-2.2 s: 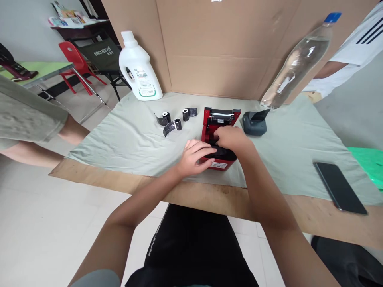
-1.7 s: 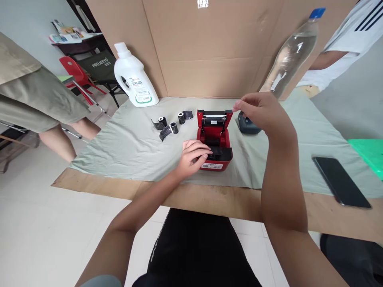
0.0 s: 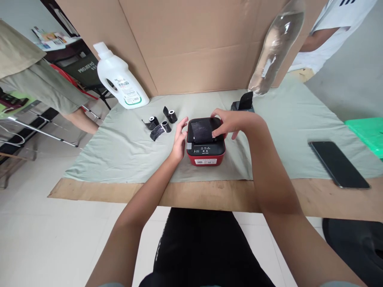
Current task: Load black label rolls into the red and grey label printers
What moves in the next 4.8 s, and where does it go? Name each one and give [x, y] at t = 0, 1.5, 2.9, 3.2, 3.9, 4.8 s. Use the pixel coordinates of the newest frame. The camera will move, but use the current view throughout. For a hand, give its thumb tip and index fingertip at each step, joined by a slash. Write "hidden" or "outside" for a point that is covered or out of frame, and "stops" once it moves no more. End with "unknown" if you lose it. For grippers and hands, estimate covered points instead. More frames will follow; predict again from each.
red label printer: [206, 143] [207, 143] [205, 142] [205, 120] [203, 105] [203, 105]
grey label printer: [242, 106] [242, 106] [242, 106] [242, 106] [242, 106] [231, 127]
left hand: [186, 130]/[189, 119] [192, 139]/[191, 119] unknown
right hand: [211, 138]/[210, 120] [212, 139]/[210, 125] [206, 164]/[216, 129] [202, 133]/[214, 106] [208, 111]/[220, 94] [224, 136]/[243, 125]

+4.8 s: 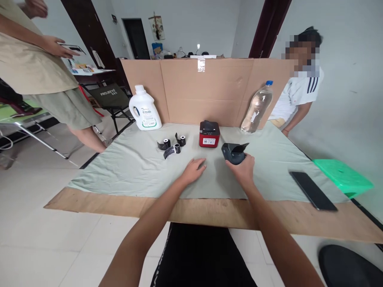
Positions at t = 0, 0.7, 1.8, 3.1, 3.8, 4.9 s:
grey label printer: [233, 153] [215, 167] stops
left hand: [206, 166]/[207, 159] [203, 169]/[208, 160] [203, 178]/[205, 160] [202, 176]/[206, 161] [202, 176]/[206, 162] [205, 178]/[213, 161]
right hand: [226, 161]/[241, 153] [206, 174]/[224, 167] [207, 175]/[224, 163] [206, 176]/[223, 163] [206, 176]/[223, 163] [221, 152]/[220, 154]

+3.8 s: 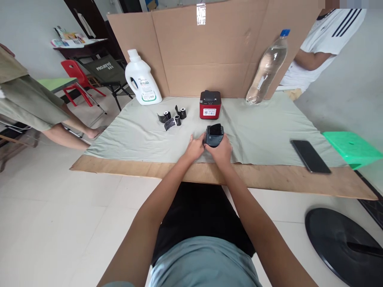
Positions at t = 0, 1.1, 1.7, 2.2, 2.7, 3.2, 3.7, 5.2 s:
black label roll: hidden [215, 131] [213, 130] [213, 131] [209, 118] [199, 118] [198, 116] [184, 116]
left hand: [201, 145]/[206, 132] [204, 146]/[212, 129] [201, 142]/[206, 128] [200, 139]/[202, 129] [205, 116]/[206, 121] [197, 117]/[198, 117] [199, 119]/[198, 115] [198, 127]/[197, 125]
right hand: [206, 145]/[223, 133] [221, 121]/[220, 124] [217, 132]/[214, 129] [217, 132]/[215, 130] [211, 123]/[209, 119] [200, 121]/[197, 117] [202, 117]/[199, 113] [181, 110]/[187, 107]

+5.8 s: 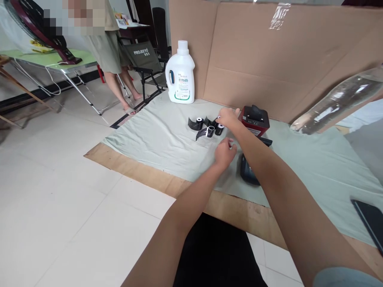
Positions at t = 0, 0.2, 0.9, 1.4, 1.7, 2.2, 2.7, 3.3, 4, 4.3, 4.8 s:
grey label printer: [250, 167] [250, 167] [250, 167] [252, 168] [252, 167] [252, 167] [254, 168] [252, 169] [289, 137] [287, 136] [288, 141]
black label roll: [215, 123] [222, 118] [261, 149] [254, 158] [254, 159] [257, 159] hidden hidden hidden hidden hidden
left hand: [234, 146]/[234, 142] [231, 144]/[232, 141] [247, 157]/[253, 149] [243, 162]/[254, 152] [246, 162]/[254, 158] [255, 167]/[259, 167] [255, 157]/[257, 150] [249, 155]/[248, 146] [250, 166]/[249, 156] [250, 165]/[248, 154] [245, 113]/[250, 115]
right hand: [218, 120]/[218, 118] [224, 120]/[223, 113] [271, 155]/[271, 149] [264, 159]/[261, 152] [262, 161]/[258, 153] [262, 154]/[266, 146] [262, 162]/[259, 152] [266, 165]/[266, 156] [276, 147]/[307, 137] [277, 142]/[312, 134] [250, 132]/[263, 118]

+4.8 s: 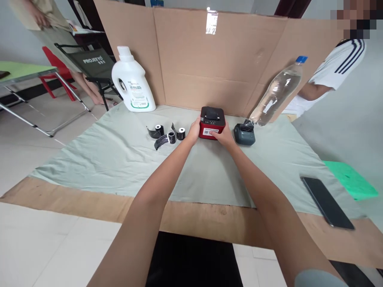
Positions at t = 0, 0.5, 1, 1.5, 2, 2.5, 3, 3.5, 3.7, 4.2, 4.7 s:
red label printer: [212, 124] [215, 154] [215, 156] [214, 158] stops
left hand: [200, 114]/[206, 115] [201, 154]/[198, 143] [201, 159]/[200, 148] [190, 157]/[197, 152] [198, 162]/[203, 160] [196, 161]/[200, 158] [201, 165]/[205, 163] [206, 163]/[201, 168] [205, 163]/[204, 165] [200, 165]/[204, 160] [199, 157]/[201, 159]
right hand: [208, 132]/[219, 116] [213, 170]/[224, 145] [211, 174]/[225, 150] [222, 167]/[233, 147] [229, 163]/[231, 146] [231, 161]/[232, 146] [231, 161]/[230, 146] stops

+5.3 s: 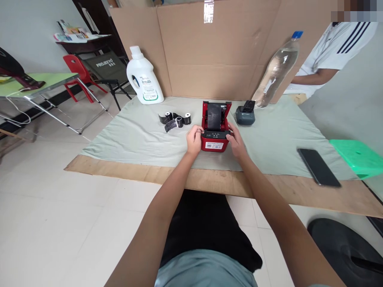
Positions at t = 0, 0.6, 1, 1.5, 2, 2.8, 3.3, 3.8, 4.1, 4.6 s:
black label roll: [214, 123] [214, 123] [211, 129] [214, 130] [216, 124] [197, 121] [198, 121] [196, 124] [198, 124] [194, 126]
left hand: [198, 127]/[203, 133] [205, 129]/[207, 125] [210, 134]/[205, 120] [206, 138]/[210, 128] [201, 133]/[199, 123] [196, 123]/[195, 120] [199, 125]/[194, 121] [200, 126]/[196, 121] [199, 127]/[196, 119] [194, 131]/[193, 124]
right hand: [226, 134]/[227, 123] [225, 125]/[221, 125] [220, 116]/[223, 118] [216, 131]/[213, 130] [214, 127]/[214, 126] [200, 121]/[195, 118] [199, 123]/[198, 124] [199, 126]/[196, 127] [200, 125]/[194, 118] [193, 126]/[195, 126]

